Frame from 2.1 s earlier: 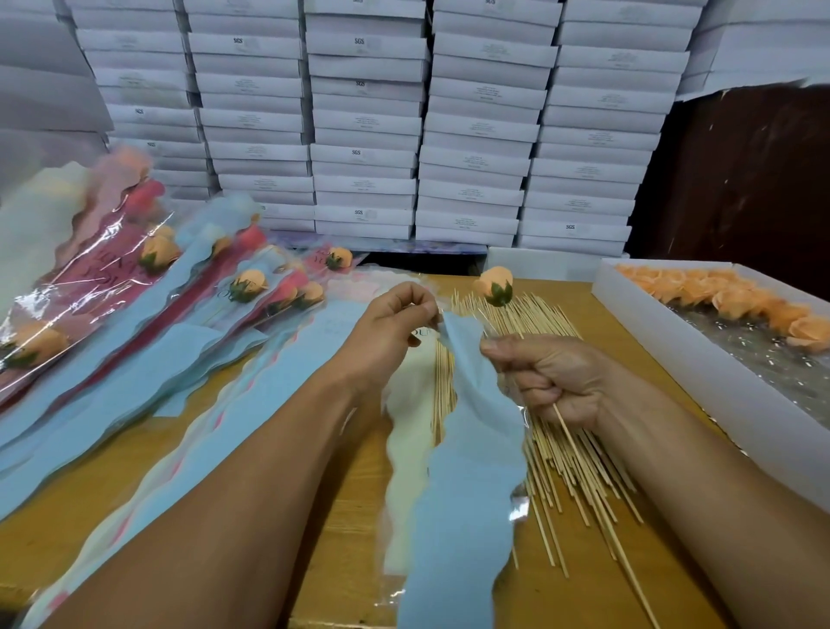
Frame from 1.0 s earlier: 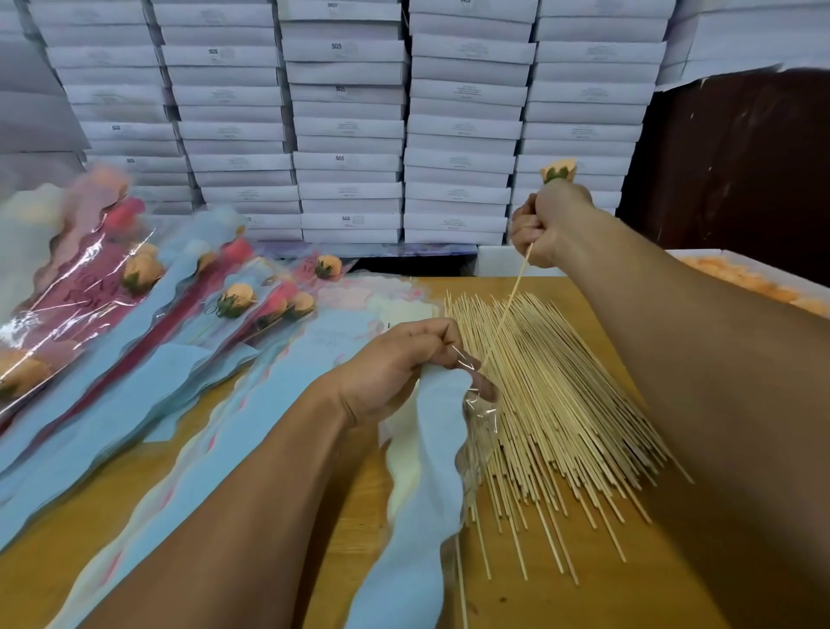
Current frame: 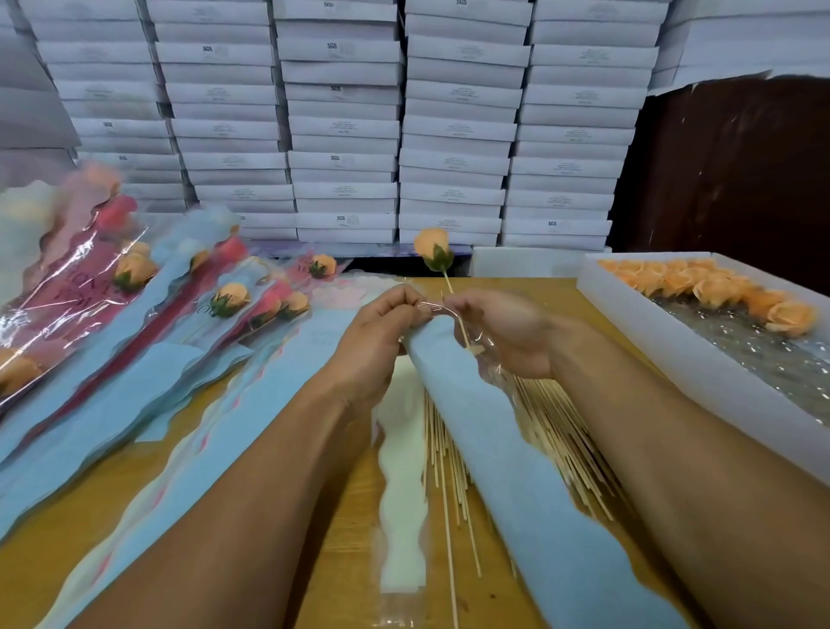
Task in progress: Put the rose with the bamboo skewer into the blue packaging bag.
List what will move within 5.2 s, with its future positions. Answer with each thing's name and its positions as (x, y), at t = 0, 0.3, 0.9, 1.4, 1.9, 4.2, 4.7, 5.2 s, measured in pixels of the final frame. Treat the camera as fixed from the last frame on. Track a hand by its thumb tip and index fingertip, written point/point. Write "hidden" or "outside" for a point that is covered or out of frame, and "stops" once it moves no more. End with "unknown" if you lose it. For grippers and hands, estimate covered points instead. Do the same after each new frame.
orange rose on bamboo skewer: (453, 296) (458, 286) (476, 303) (463, 312) hidden hidden hidden hidden
blue wavy packaging bag: (519, 480) (502, 484) (502, 507) (493, 493) (478, 500) hidden hidden outside
left hand: (424, 313)/(426, 322) (437, 319)/(434, 326) (470, 349)/(464, 351) (457, 327)/(447, 335) (452, 324)/(440, 333) unknown
right hand: (441, 303)/(436, 328) (447, 321)/(422, 328) (471, 288)/(461, 310) (465, 306)/(457, 313) (432, 383)/(435, 381) unknown

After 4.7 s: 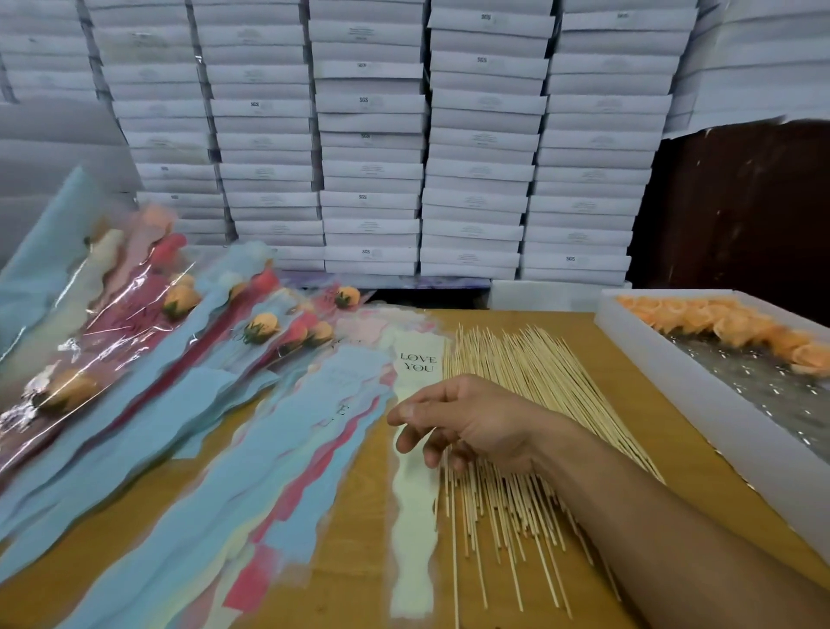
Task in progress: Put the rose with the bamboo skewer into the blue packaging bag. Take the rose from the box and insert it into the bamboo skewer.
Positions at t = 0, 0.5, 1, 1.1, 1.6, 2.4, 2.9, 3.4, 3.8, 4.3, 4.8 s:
orange rose head: (811, 359) (811, 359) (811, 359) (811, 359) (811, 359) hidden hidden (811, 355) (812, 312) (608, 301) (526, 318)

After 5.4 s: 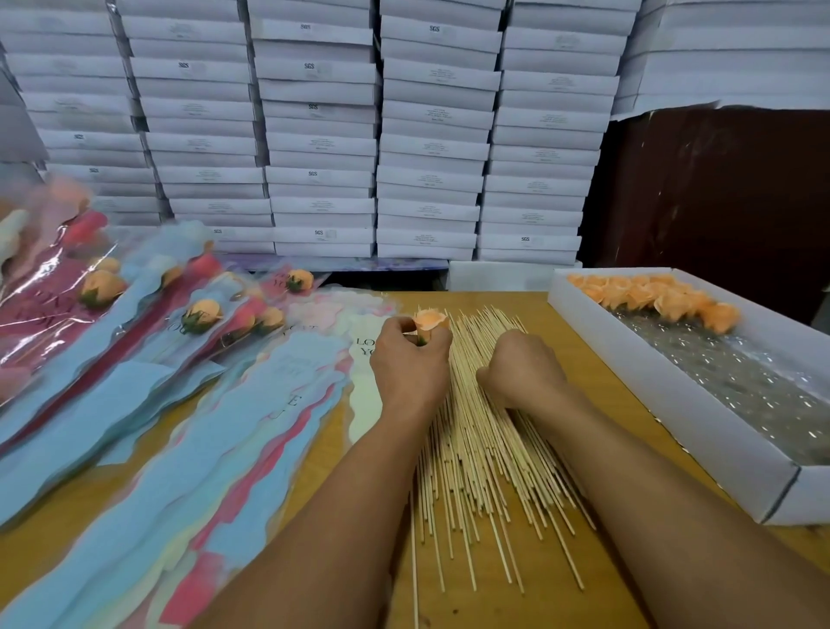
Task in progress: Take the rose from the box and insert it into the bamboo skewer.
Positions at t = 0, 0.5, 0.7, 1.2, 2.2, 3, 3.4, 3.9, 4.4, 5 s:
orange rose head: (428, 323) (428, 321) (429, 318) (410, 308) (410, 302) (409, 301) (414, 302) (419, 312) (458, 298) (452, 304)
bamboo skewer: hidden (549, 435) (519, 452) (560, 460) (537, 465) stops
left hand: (440, 318)/(418, 316) (440, 317)/(421, 318) (435, 320)/(415, 310) (414, 306)/(427, 312) (417, 298)/(419, 298) (415, 299)/(420, 299) (420, 301)/(408, 296) (421, 306)/(411, 303) (374, 318)/(386, 327) (310, 360)/(306, 363)
right hand: (488, 371)/(502, 375) (493, 362)/(499, 371) (501, 363)/(489, 355) (473, 351)/(436, 345) (446, 342)/(422, 305) (446, 344)/(425, 304) (449, 346)/(429, 306) (449, 348)/(429, 326) (479, 338)/(457, 334) (472, 342)/(451, 337)

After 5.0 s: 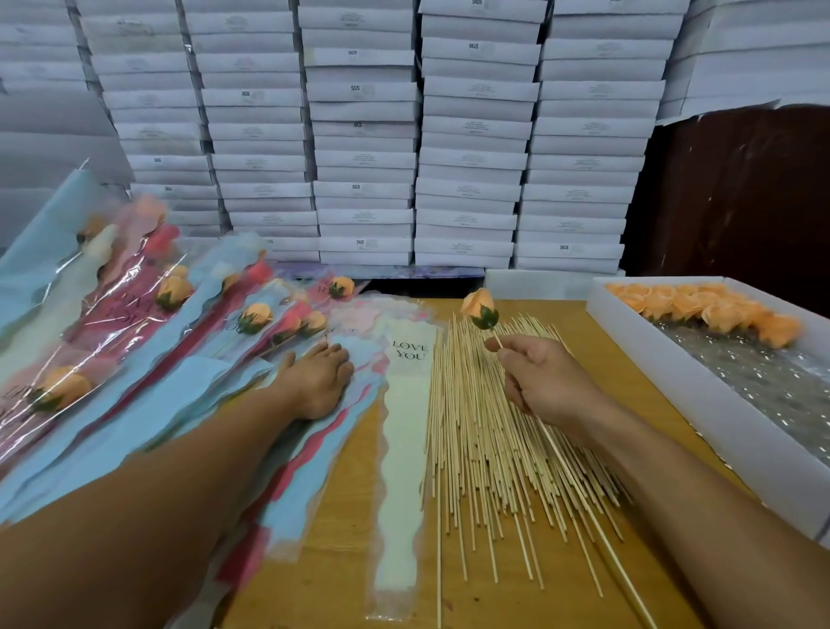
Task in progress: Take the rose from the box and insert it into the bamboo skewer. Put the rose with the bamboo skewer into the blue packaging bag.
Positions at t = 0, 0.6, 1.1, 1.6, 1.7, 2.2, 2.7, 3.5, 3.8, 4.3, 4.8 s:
orange rose head: (480, 309) (477, 315) (507, 302) (534, 289) (530, 292) (513, 303) (509, 309) (478, 282) (488, 253) (517, 243) (502, 232)
bamboo skewer: (571, 476) (573, 481) (576, 478) (566, 469) (566, 469) (577, 473) (581, 479) (582, 415) (546, 354) (510, 332) (493, 339)
blue wavy packaging bag: (353, 353) (257, 457) (484, 348) (419, 470) (437, 467) (477, 475) (500, 486) (474, 490) (466, 499) (450, 515) (480, 518)
left hand: (349, 361)/(345, 364) (320, 349)/(321, 348) (487, 370)/(484, 352) (505, 405)/(495, 411) (498, 360)/(496, 404) (457, 364)/(434, 341) (444, 368)/(453, 360) (449, 373)/(448, 377) (451, 384)/(455, 387) (459, 405)/(463, 406) (467, 395)/(471, 399)
right hand: (502, 348)/(481, 342) (505, 354)/(481, 362) (484, 340)/(494, 355) (504, 340)/(525, 342) (502, 343)/(523, 345) (485, 372)/(507, 351) (472, 390)/(504, 359) (504, 323)/(479, 331) (495, 298)/(480, 288) (515, 291)/(500, 273) (499, 288)/(480, 275)

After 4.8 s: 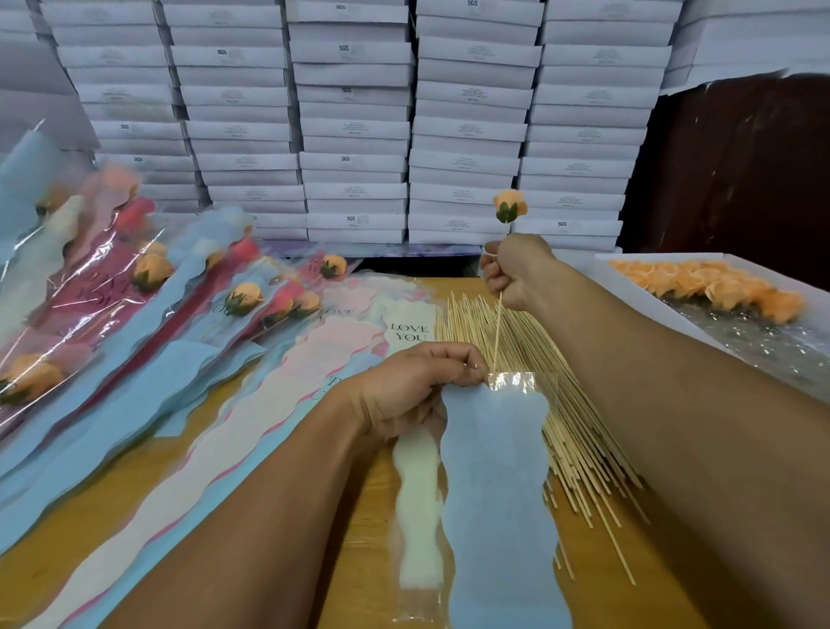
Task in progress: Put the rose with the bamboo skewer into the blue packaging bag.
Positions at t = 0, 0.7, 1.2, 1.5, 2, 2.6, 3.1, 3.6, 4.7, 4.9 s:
orange rose head: (510, 205) (462, 230) (456, 244) (445, 257) (493, 291) (478, 321) (499, 311) (522, 300) hidden hidden
bamboo skewer: (499, 318) (477, 315) (469, 301) (455, 298) (493, 344) hidden hidden hidden hidden hidden
blue wavy packaging bag: (499, 506) (502, 490) (487, 473) (483, 469) (471, 500) (499, 483) (414, 481) (451, 448) (441, 411) (454, 377)
left hand: (481, 377)/(487, 382) (463, 345)/(467, 350) (455, 325)/(466, 327) (459, 325)/(474, 328) (483, 360)/(488, 356) (472, 334)/(475, 337) (456, 318)/(460, 324) (484, 378)/(497, 387) (440, 311)/(441, 327) (447, 329)/(445, 344)
right hand: (505, 265)/(486, 251) (468, 296)/(455, 307) (469, 321)/(447, 310) (481, 292)/(456, 305) (502, 283)/(491, 285) (481, 299)/(474, 319) (459, 337)/(460, 360) (523, 288)/(541, 270) (441, 367)/(466, 396) (455, 345)/(475, 367)

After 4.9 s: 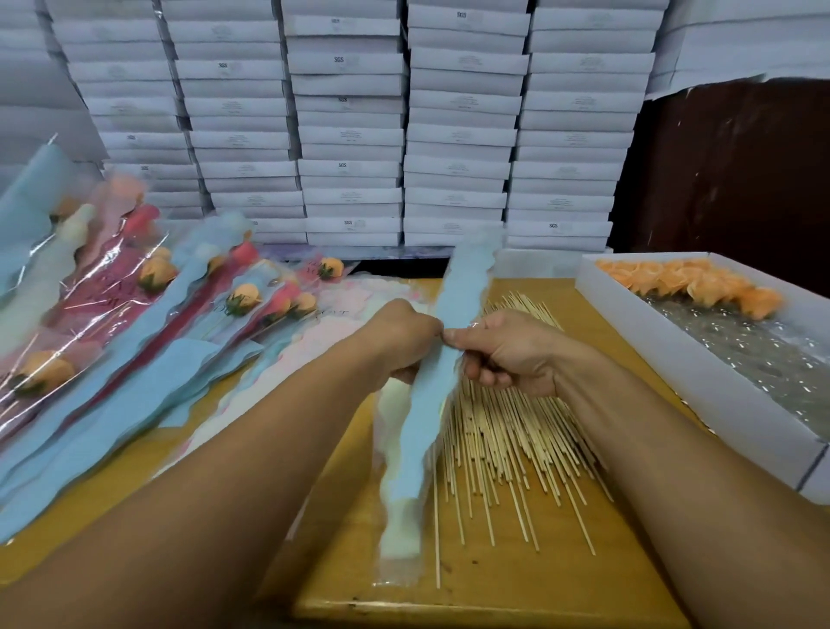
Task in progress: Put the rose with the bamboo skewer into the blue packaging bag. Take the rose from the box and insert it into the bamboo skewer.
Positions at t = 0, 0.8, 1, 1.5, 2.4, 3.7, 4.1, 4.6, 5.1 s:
orange rose head: hidden (488, 203) (341, 134) hidden hidden hidden hidden hidden hidden
blue wavy packaging bag: (438, 370) (345, 272) (202, 224) hidden hidden (28, 277) (125, 256) stops
left hand: (432, 325)/(432, 340) (310, 304)/(318, 316) (165, 267)/(165, 287) unknown
right hand: (439, 340)/(457, 359) (444, 301)/(436, 332) (439, 311)/(433, 336) unknown

